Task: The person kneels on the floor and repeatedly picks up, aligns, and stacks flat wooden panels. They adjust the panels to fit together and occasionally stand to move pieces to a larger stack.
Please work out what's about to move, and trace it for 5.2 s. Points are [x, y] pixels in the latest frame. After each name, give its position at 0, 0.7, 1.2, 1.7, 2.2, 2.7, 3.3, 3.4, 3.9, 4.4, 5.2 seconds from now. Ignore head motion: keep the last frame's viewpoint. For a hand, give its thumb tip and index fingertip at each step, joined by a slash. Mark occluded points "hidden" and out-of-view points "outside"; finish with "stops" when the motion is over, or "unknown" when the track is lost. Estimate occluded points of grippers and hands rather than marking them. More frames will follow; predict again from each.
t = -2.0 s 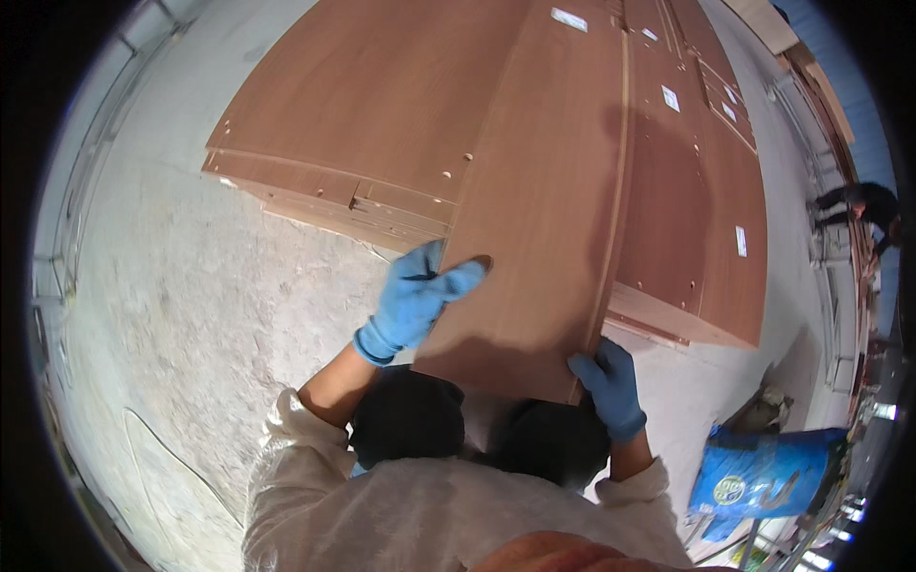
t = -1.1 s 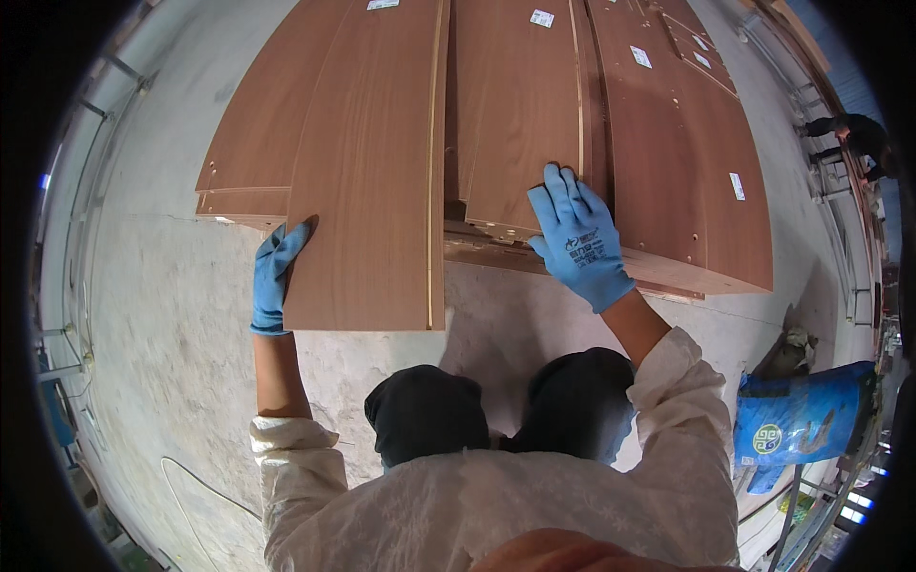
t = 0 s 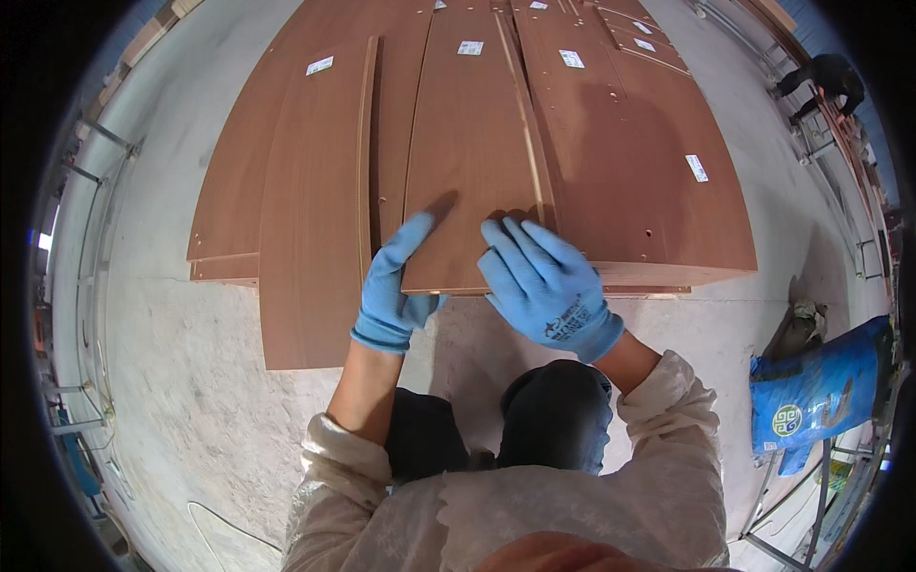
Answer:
wide grooved brown wooden panel: [315, 193] [315, 193] [315, 193] [315, 193] [315, 193] [315, 193] [315, 193] [315, 193] [315, 193] [329, 202] [469, 178]
narrow grooved brown wooden panel: [474, 143] [608, 167] [679, 209] [706, 209] stops
left hand: [426, 240]/[441, 208] [573, 307]/[576, 266] [614, 247]/[604, 246] [552, 111]/[510, 88] [549, 113]/[510, 84] [551, 113]/[515, 85] [488, 87]/[463, 68] [416, 93]/[396, 65] [246, 304]/[252, 304] [310, 312]/[315, 298] [426, 287]/[432, 268]
right hand: [497, 273]/[495, 250] [642, 270]/[633, 269] [700, 299]/[696, 293] [730, 305]/[725, 298] [751, 239]/[770, 234] [734, 228]/[746, 223] [747, 225]/[766, 213] [733, 236]/[752, 213] [433, 355]/[423, 333] [405, 323]/[403, 324] [539, 307]/[529, 305]

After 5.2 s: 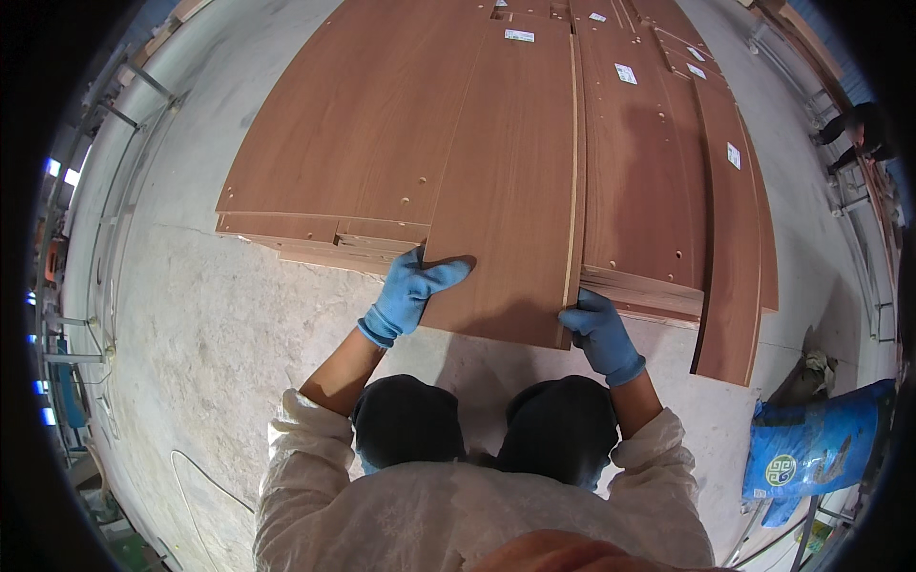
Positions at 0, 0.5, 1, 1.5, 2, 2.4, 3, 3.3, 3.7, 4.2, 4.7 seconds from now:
wide grooved brown wooden panel: [512, 172] [510, 175] [501, 194] [507, 179] [509, 165] [508, 170] [507, 175] [508, 178] [515, 185] [508, 178] [505, 180]
left hand: [453, 273]/[461, 256] [449, 276]/[463, 256] [450, 323]/[432, 269] [462, 289]/[456, 234] [466, 248]/[466, 203] [464, 247]/[465, 203] [460, 244]/[467, 206] [459, 244]/[466, 207] [480, 257]/[482, 215] [544, 261]/[559, 223] [543, 260]/[560, 223]
right hand: [562, 311]/[552, 308] [558, 309]/[553, 306] [540, 348]/[543, 301] [545, 306]/[548, 257] [546, 260]/[554, 216] [546, 259]/[553, 216] [542, 261]/[550, 219] [542, 262]/[549, 219] [602, 271]/[617, 223] [587, 273]/[607, 231] [590, 267]/[606, 232]

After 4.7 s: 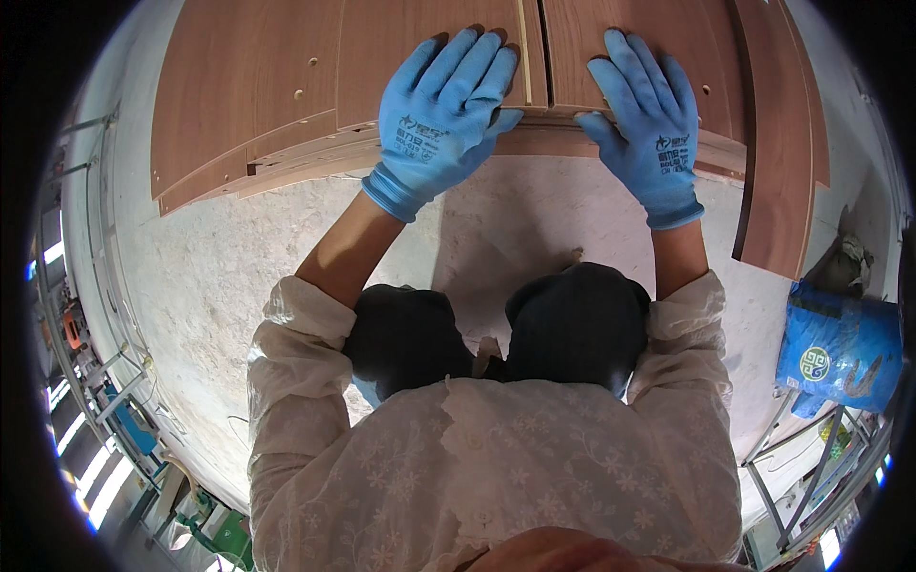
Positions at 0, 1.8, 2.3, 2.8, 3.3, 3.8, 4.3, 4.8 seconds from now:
wide grooved brown wooden panel: [426, 21] outside outside outside stops
left hand: [509, 110]/[517, 55] [537, 108]/[530, 47] [532, 106]/[561, 61] [535, 106]/[560, 61] [687, 134]/[709, 94] [709, 137]/[729, 100] [724, 147]/[737, 105] [716, 137]/[725, 105]
right hand: [578, 109]/[591, 59] [572, 111]/[589, 65] [572, 115]/[588, 64] [757, 168]/[770, 136] [824, 160]/[828, 149] [812, 163]/[821, 151] stops

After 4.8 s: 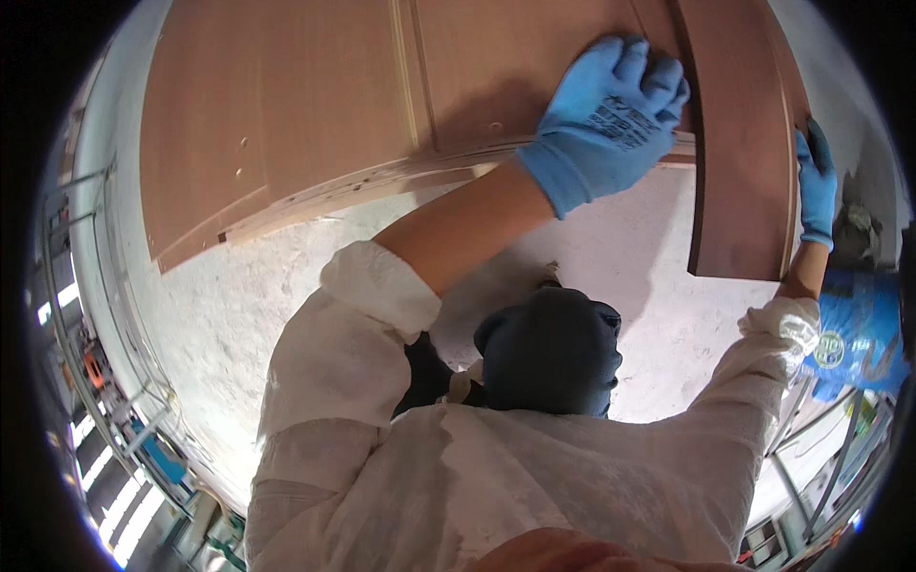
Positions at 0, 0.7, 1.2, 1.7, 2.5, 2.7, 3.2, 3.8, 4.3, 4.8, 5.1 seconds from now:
wide grooved brown wooden panel: [336, 54] [341, 75] [347, 77] [349, 76] [347, 74] [344, 73] [335, 89] stops
left hand: [662, 127]/[669, 87] [370, 169]/[344, 112] [376, 166]/[353, 111] [378, 166]/[351, 109] [377, 166]/[350, 111] [379, 165]/[353, 110] [309, 191]/[279, 154] [290, 200]/[252, 170] stops
right hand: [797, 136]/[808, 122] [474, 158]/[443, 96] [454, 144]/[426, 100] [479, 146]/[453, 91] [456, 143]/[451, 93] [460, 135]/[458, 88] [467, 133]/[462, 87] [467, 138]/[462, 86] [465, 139]/[461, 88] [454, 144]/[459, 92] [453, 144]/[455, 93]

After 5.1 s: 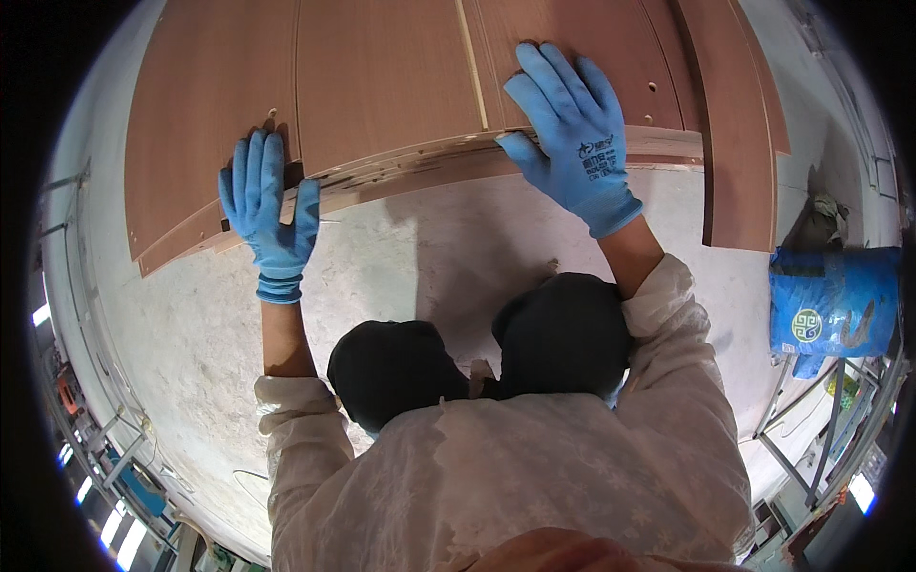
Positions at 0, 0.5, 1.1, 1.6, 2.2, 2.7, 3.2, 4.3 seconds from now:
wide grooved brown wooden panel: [386, 43] [385, 35] [381, 30] [382, 33] [377, 16] outside stops
narrow grooved brown wooden panel: [733, 86] [733, 86] [733, 86] [733, 86] [733, 86] [733, 86] [719, 55] [699, 113]
left hand: [313, 176]/[279, 136] [456, 155]/[463, 95] [495, 131]/[493, 81] [496, 131]/[493, 78] [490, 133]/[501, 81] [489, 133]/[497, 81] [536, 237]/[552, 166] [481, 445]/[478, 415]
right hand: [501, 132]/[513, 83] [503, 129]/[515, 80] [510, 132]/[516, 83] [511, 130]/[521, 84] [508, 135]/[520, 85] [728, 148]/[766, 130] [768, 179]/[752, 190] [776, 378]/[756, 426]

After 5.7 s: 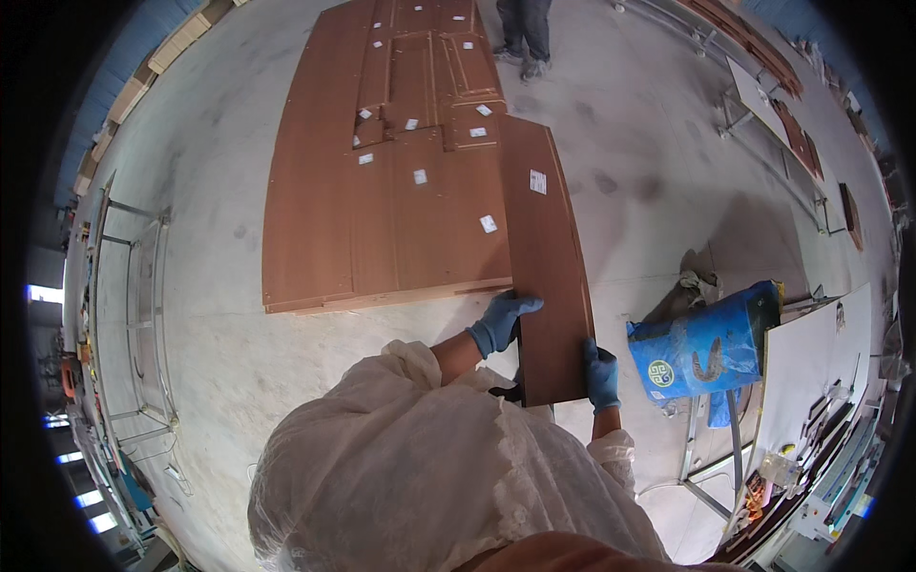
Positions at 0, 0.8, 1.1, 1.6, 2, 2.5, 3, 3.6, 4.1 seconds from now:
narrow grooved brown wooden panel: [545, 257] [626, 152] [629, 107] [598, 55] [531, 32] [420, 44] [388, 87] [396, 100] [390, 103]
left hand: [537, 300]/[541, 289] [631, 169]/[623, 170] [635, 109]/[626, 113] [594, 50]/[596, 52] [500, 25]/[508, 28] [539, 129]/[541, 138] [549, 102]/[543, 118] stops
right hand: [589, 339]/[580, 359] [666, 213]/[662, 238] [673, 156]/[667, 170] [619, 41]/[613, 50] [538, 10]/[541, 13] [438, 30]/[434, 30] [397, 70]/[394, 72] [401, 80]/[399, 83] [400, 81]/[398, 84]

